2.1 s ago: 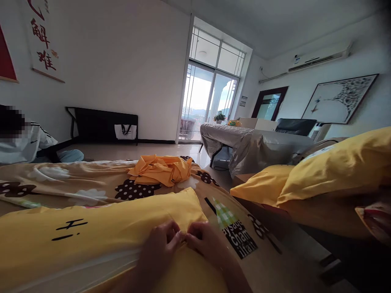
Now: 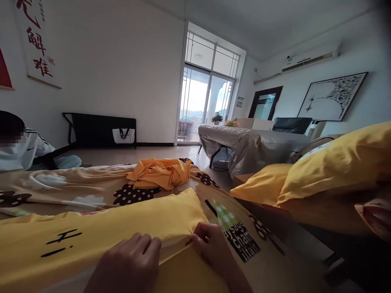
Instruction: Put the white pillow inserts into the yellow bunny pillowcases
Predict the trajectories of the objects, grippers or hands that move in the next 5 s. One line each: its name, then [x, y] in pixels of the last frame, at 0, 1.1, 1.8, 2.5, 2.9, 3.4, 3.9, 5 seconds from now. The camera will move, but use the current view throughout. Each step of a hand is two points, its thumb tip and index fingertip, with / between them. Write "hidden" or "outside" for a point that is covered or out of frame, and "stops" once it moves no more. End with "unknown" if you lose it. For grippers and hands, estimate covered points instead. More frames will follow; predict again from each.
yellow bunny pillowcase with white insert: [116, 259] [119, 253] [118, 253] [120, 253] [121, 253] [121, 254] [124, 258] outside
left hand: [144, 254]/[152, 261] [183, 241]/[185, 247] [188, 237]/[188, 247] [185, 239]/[187, 250] [182, 240]/[187, 250] [186, 237]/[187, 247] [157, 238]/[156, 250] [62, 279]/[86, 268]
right hand: [195, 238]/[197, 242] [193, 239]/[197, 245] [194, 238]/[197, 243] [194, 239]/[196, 243] [195, 238]/[198, 244] [194, 246]/[190, 245] [194, 244]/[193, 250] [106, 269]/[105, 262]

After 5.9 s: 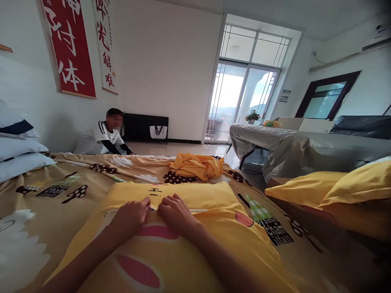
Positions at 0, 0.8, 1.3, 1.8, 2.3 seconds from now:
left hand: [148, 205]/[147, 212] [119, 208]/[119, 217] [102, 211]/[104, 217] [89, 211]/[91, 221] [112, 221]/[117, 214]
right hand: [158, 211]/[161, 213] [128, 220]/[131, 217] [124, 228]/[116, 221] [125, 231]/[115, 224] [177, 213]/[178, 218]

